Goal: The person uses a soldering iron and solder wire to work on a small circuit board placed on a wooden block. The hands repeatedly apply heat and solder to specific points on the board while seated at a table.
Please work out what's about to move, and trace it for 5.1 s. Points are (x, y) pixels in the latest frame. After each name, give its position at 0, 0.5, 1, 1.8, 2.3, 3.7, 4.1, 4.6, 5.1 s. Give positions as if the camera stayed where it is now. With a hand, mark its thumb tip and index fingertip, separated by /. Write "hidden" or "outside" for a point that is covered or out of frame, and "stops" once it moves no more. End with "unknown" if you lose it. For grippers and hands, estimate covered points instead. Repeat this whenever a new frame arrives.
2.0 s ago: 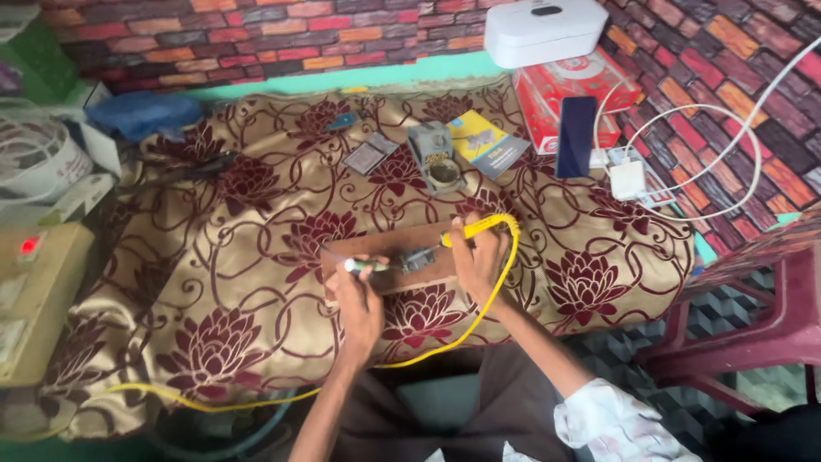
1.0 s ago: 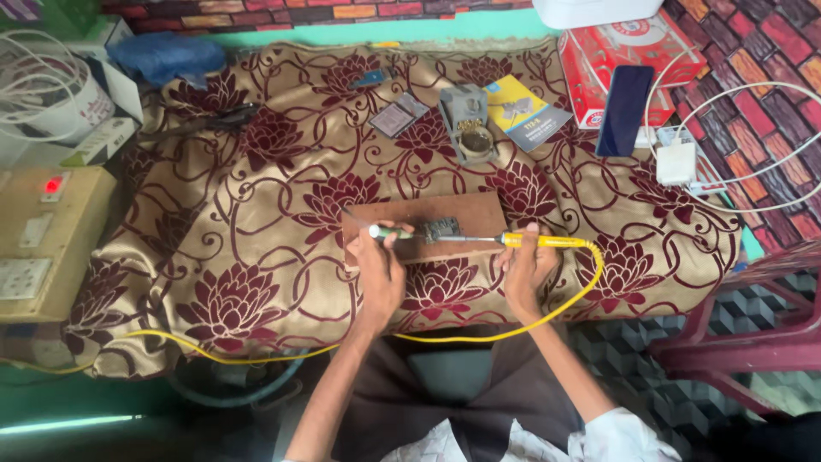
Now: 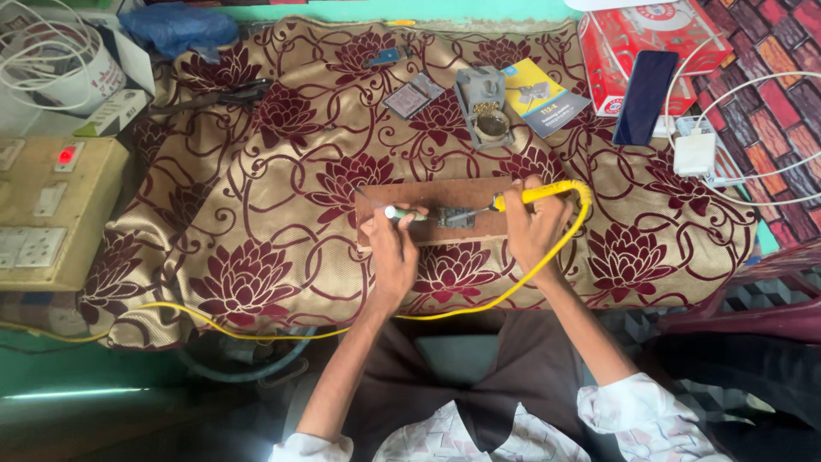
yellow soldering iron: (507, 201) (510, 198) (549, 230) (536, 214) (516, 215) (534, 226) (532, 217) (508, 186) (505, 192)
green pen-shaped tool with white cap: (404, 214) (402, 214) (400, 215) (402, 222) (407, 216) (392, 217) (396, 215) (460, 275) outside
left hand: (401, 224)/(406, 210) (401, 218)/(404, 209) (398, 221)/(402, 209) (399, 221)/(396, 205) (406, 216)/(395, 200) (390, 218)/(393, 209) (394, 219)/(398, 208) (481, 270)/(481, 258) outside
right hand: (514, 187)/(525, 214) (512, 185)/(512, 196) (565, 215)/(555, 231) (545, 206)/(542, 217) (524, 206)/(520, 220) (551, 212)/(539, 221) (543, 204)/(537, 214) (490, 184)/(501, 193) (490, 184)/(502, 195)

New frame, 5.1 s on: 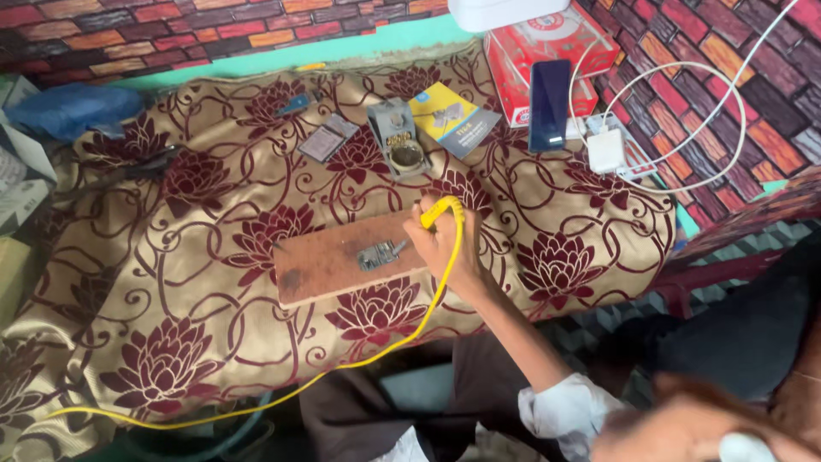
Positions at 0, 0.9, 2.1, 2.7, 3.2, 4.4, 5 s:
yellow soldering iron: (428, 219) (438, 226) (451, 178) (464, 225) (475, 244) (450, 204) (462, 223)
green pen-shaped tool with white cap: (744, 450) (299, 267) (333, 260) (331, 261) (329, 266) (337, 257) (325, 260)
left hand: outside/(819, 423) (304, 271)/(306, 256) (333, 262)/(335, 252) stops
right hand: (412, 215)/(426, 223) (434, 213)/(448, 232) (450, 185)/(452, 174) (473, 229)/(470, 219) (487, 236)/(479, 239) (449, 194)/(452, 208) (464, 215)/(462, 226)

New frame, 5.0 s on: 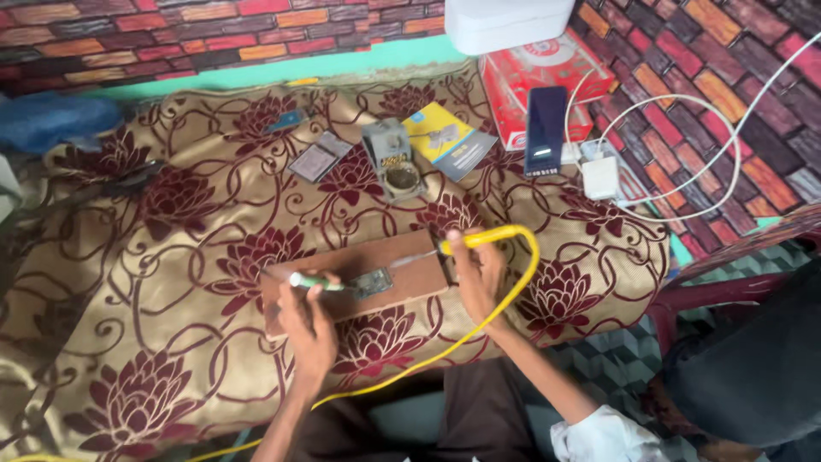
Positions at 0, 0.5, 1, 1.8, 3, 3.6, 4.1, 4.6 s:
yellow soldering iron: (454, 245) (478, 208) (446, 202) (474, 265) (454, 244) (439, 226) (468, 242) (469, 247)
right hand: (456, 237)/(453, 247) (480, 213)/(484, 199) (443, 210)/(442, 195) (490, 253)/(473, 259) (456, 226)/(461, 250) (435, 213)/(450, 232) (473, 229)/(476, 250) (474, 232)/(472, 246)

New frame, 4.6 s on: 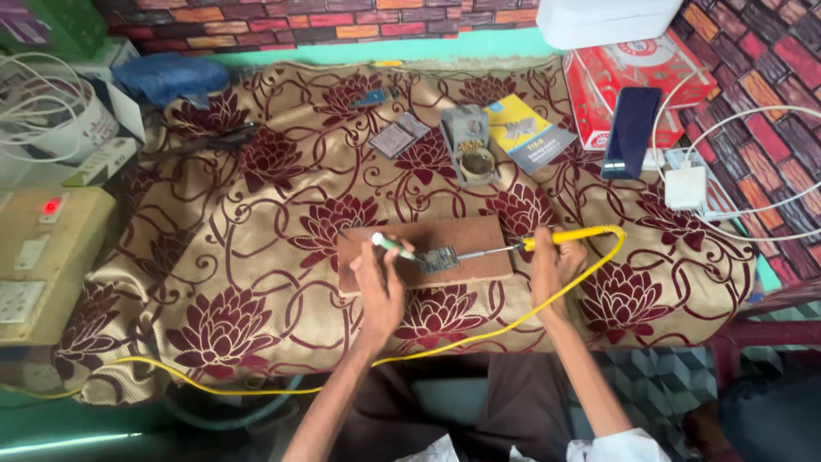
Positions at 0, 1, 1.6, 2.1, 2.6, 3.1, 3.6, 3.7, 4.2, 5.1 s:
yellow soldering iron: (534, 243) (501, 264) (503, 285) (518, 276) (537, 270) (533, 225) (526, 227) (528, 227) (508, 191) (532, 197)
green pen-shaped tool with white cap: (393, 246) (370, 246) (378, 223) (379, 246) (381, 249) (404, 261) (375, 255) (370, 254) (343, 248) (353, 251)
left hand: (389, 250)/(391, 241) (370, 249)/(373, 240) (370, 238)/(380, 218) (371, 261)/(380, 243) (379, 256)/(382, 246) (415, 276)/(415, 262) outside outside/(743, 449) (353, 257)/(345, 249) (349, 248)/(354, 237)
right hand: (542, 228)/(537, 242) (500, 252)/(503, 267) (508, 278)/(506, 290) (522, 271)/(520, 283) (543, 276)/(545, 265) (529, 233)/(537, 216) (522, 239)/(530, 222) (524, 238)/(531, 221) (507, 196)/(508, 180) (542, 196)/(532, 187)

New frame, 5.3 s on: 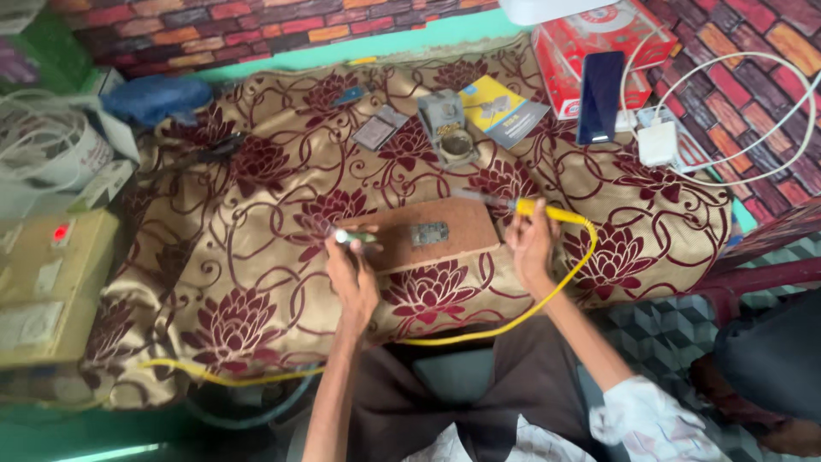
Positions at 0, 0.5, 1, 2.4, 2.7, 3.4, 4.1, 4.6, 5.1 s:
yellow soldering iron: (526, 207) (521, 224) (520, 227) (515, 228) (510, 228) (511, 223) (517, 231) (524, 238) (520, 239)
green pen-shaped tool with white cap: (354, 236) (376, 232) (373, 231) (379, 234) (380, 232) (376, 232) (383, 243) (387, 250) (388, 250)
left hand: (353, 235)/(356, 229) (373, 232)/(376, 228) (371, 231)/(375, 225) (379, 237)/(367, 217) (380, 239)/(370, 217) (375, 237)/(379, 226) (381, 251)/(391, 233) stops
right hand: (544, 196)/(528, 203) (534, 213)/(523, 224) (529, 216)/(518, 231) (527, 212)/(515, 223) (518, 213)/(509, 225) (525, 207)/(513, 216) (526, 220)/(512, 234) (537, 227)/(523, 236) (531, 229)/(521, 241)

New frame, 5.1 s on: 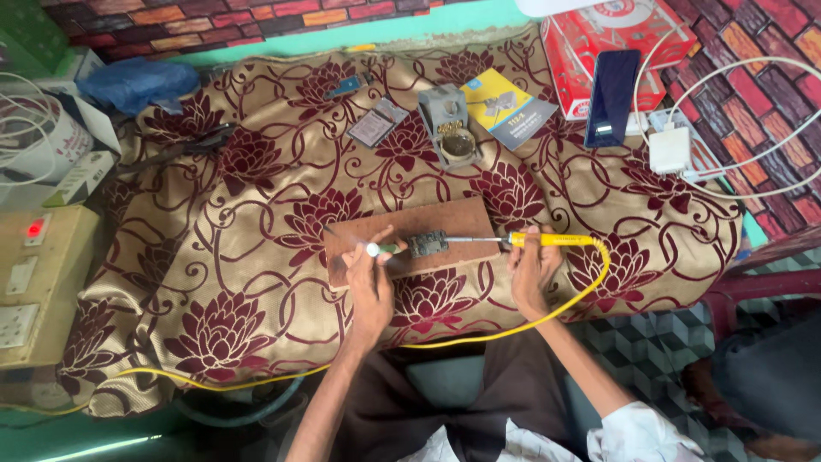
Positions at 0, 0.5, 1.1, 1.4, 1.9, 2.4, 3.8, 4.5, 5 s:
yellow soldering iron: (521, 239) (507, 238) (482, 210) (476, 216) (514, 155) (531, 158) (511, 247) (509, 248) (495, 231)
left hand: (381, 253)/(390, 230) (382, 254)/(393, 230) (378, 259)/(391, 234) (379, 262)/(391, 238) (388, 255)/(400, 242) (389, 255)/(402, 246) (382, 260)/(396, 254) (390, 255)/(401, 240) (390, 256)/(401, 245)
right hand: (532, 229)/(522, 242) (512, 227)/(509, 243) (466, 209)/(477, 218) (464, 213)/(475, 219) (514, 158)/(517, 151) (536, 162)/(534, 153) (527, 239)/(513, 243) (522, 241)/(511, 243) (499, 221)/(498, 226)

